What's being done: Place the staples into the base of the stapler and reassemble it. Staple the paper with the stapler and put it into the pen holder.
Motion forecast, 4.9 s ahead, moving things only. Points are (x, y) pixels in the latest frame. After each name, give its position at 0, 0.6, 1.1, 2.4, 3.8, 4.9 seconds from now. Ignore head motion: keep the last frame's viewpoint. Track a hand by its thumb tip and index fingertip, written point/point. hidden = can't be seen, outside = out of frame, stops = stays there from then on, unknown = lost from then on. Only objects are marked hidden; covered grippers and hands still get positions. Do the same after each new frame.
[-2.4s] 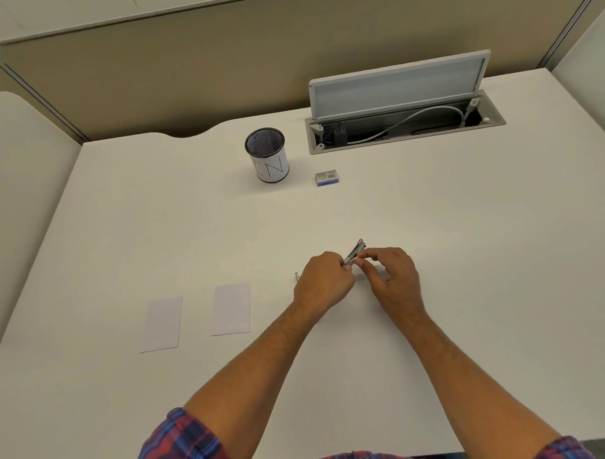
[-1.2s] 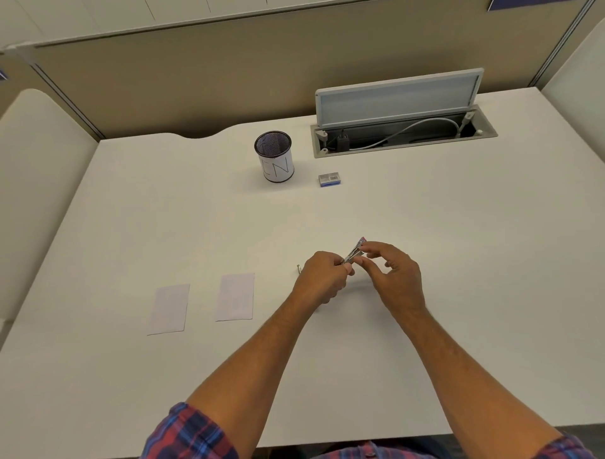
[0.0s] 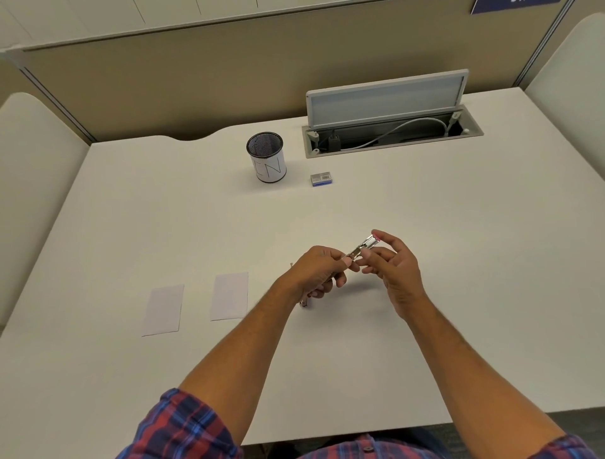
pink and metal stapler: (355, 253) (357, 256) (351, 255) (336, 257) (286, 250) (302, 263)
small white paper sheet: (230, 296) (230, 296) (230, 296) (230, 296) (254, 277) (265, 266)
left hand: (348, 259)/(355, 271) (355, 267)/(354, 270) (345, 254)/(342, 248) (309, 256)/(306, 257) (262, 261)/(247, 251) (255, 262)/(262, 254)
right hand: (364, 251)/(372, 232) (366, 253)/(373, 235) (357, 255)/(360, 255) (338, 233)/(337, 244) (265, 256)/(272, 257) (294, 266)/(283, 262)

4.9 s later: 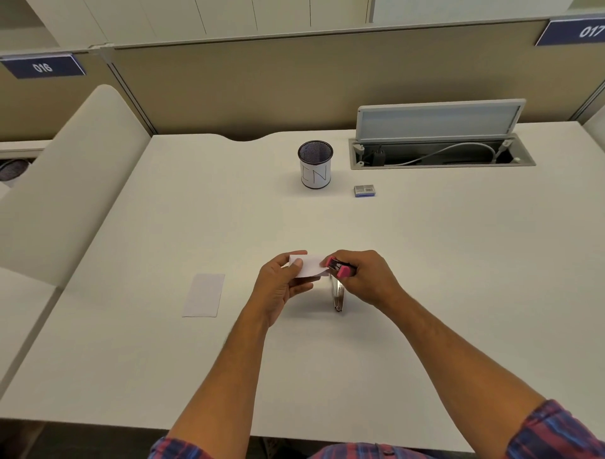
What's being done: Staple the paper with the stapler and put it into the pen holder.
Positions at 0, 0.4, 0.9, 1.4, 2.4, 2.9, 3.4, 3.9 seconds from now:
pink and metal stapler: (344, 269) (344, 274) (347, 265) (349, 259) (332, 272) (325, 269) (323, 274) (320, 274)
small white paper sheet: (308, 266) (310, 269) (309, 262) (313, 261) (303, 243) (301, 239) (298, 239) (305, 246)
left hand: (300, 261)/(306, 254) (297, 261)/(311, 261) (295, 258)/(307, 257) (302, 266)/(309, 258) (297, 255)/(292, 250) (296, 252)/(292, 246) (294, 252)/(290, 247) (299, 258)/(289, 250)
right hand: (336, 270)/(325, 265) (336, 274)/(324, 267) (321, 267)/(333, 273) (326, 258)/(352, 275) (322, 260)/(315, 259) (299, 276)/(318, 262) (311, 254)/(303, 256) (304, 258)/(304, 261)

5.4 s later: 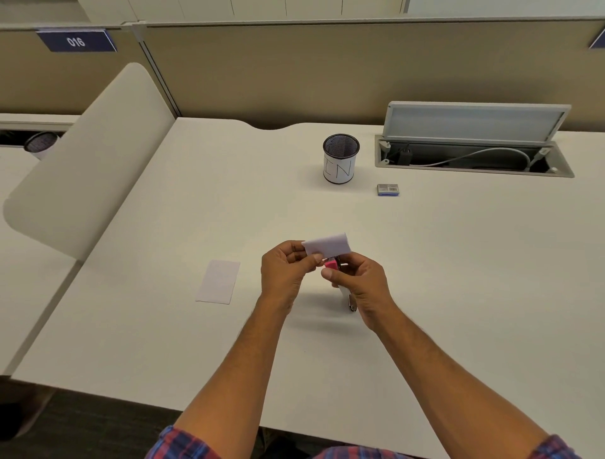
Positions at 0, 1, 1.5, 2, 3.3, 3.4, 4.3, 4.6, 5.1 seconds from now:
pink and metal stapler: (335, 272) (342, 275) (345, 276) (346, 277) (350, 270) (354, 270) (364, 261) (368, 256) (370, 252)
small white paper sheet: (327, 246) (330, 247) (332, 250) (333, 253) (325, 249) (325, 248) (331, 246) (330, 245) (338, 261)
left hand: (320, 259)/(312, 249) (324, 260)/(314, 250) (327, 263)/(316, 254) (327, 265)/(319, 257) (316, 244)/(327, 250) (313, 244)/(324, 247) (332, 254)/(335, 254) (324, 256)/(330, 252) (314, 262)/(328, 235)
right hand: (322, 271)/(326, 255) (327, 259)/(326, 259) (332, 258)/(329, 266) (333, 260)/(333, 267) (340, 247)/(333, 258) (350, 243)/(341, 253) (339, 255)/(348, 267) (346, 244)/(348, 257) (346, 252)/(350, 257)

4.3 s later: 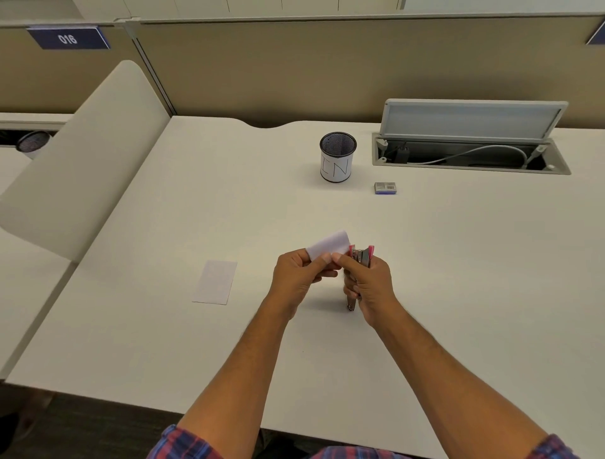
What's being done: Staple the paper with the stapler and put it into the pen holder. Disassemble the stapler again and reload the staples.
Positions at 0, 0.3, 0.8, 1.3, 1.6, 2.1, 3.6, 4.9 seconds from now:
pink and metal stapler: (361, 260) (366, 255) (368, 251) (370, 250) (372, 237) (378, 149) (374, 213) (405, 289)
small white paper sheet: (328, 246) (327, 245) (335, 261) (337, 259) (332, 238) (347, 156) (349, 149) (349, 149)
left hand: (329, 254)/(332, 254) (321, 256)/(327, 251) (311, 262)/(325, 235) (324, 256)/(324, 242) (317, 236)/(317, 226) (312, 164)/(313, 152) (366, 214)/(368, 210) (392, 289)/(392, 301)
right hand: (336, 255)/(346, 267) (343, 244)/(346, 256) (344, 251)/(347, 257) (345, 249)/(348, 256) (347, 235)/(355, 248) (359, 153)/(361, 162) (381, 206)/(364, 209) (414, 278)/(406, 300)

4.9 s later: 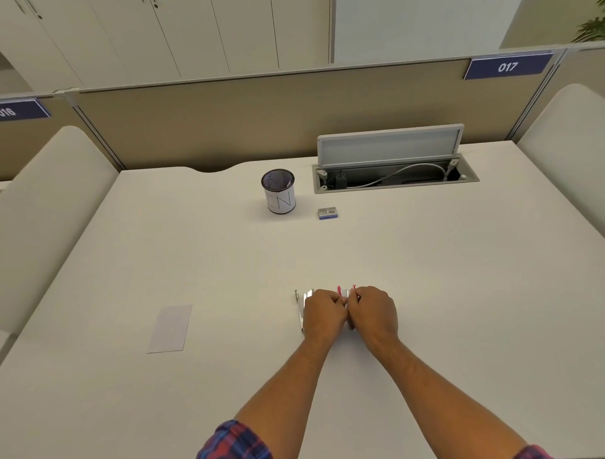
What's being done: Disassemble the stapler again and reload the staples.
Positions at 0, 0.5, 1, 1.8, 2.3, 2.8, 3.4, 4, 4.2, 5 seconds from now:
pink and metal stapler: (348, 304) (349, 306) (343, 302) (332, 297) stops
silver metal stapler: (302, 309) (302, 309) (302, 309) (302, 310) (295, 291) (288, 271) (275, 266) (282, 288) (293, 271) (297, 270)
left hand: (339, 306)/(339, 317) (342, 308)/(339, 321) (325, 277)/(327, 285) (293, 301)/(299, 304) (291, 281)/(291, 284) (290, 261)/(298, 261) (255, 250)/(270, 246) (302, 254)/(310, 273) (307, 277)/(306, 262) (305, 270)/(303, 266)
right hand: (359, 292)/(354, 314) (360, 295)/(358, 312) (342, 283)/(343, 280) (305, 297)/(310, 304) (299, 282)/(300, 271) (291, 253)/(288, 255) (311, 260)/(297, 271) (311, 252)/(309, 270) (318, 243)/(312, 260) (313, 254)/(310, 271)

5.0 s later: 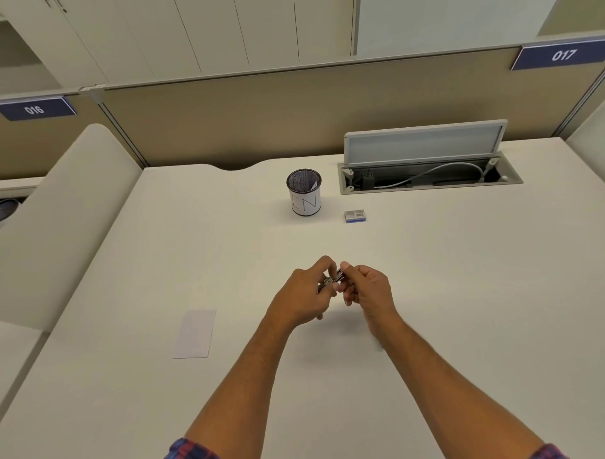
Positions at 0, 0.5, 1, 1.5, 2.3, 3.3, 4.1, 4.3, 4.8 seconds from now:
silver metal stapler: (329, 282) (326, 287) (325, 288) (321, 292) (318, 291) (315, 290) (310, 292) (310, 292) hidden
left hand: (336, 281)/(333, 277) (320, 273)/(318, 275) (323, 288)/(328, 283) (320, 312)/(318, 287) (308, 297)/(311, 287) (310, 294)/(312, 283) (317, 316)/(323, 317) (316, 314)/(321, 314) (311, 290)/(315, 288)
right hand: (344, 264)/(339, 281) (351, 252)/(351, 269) (338, 254)/(340, 262) (352, 295)/(341, 290) (336, 280)/(335, 285) (350, 288)/(346, 291) (320, 315)/(321, 313) (319, 315)/(323, 314) (319, 293)/(318, 290)

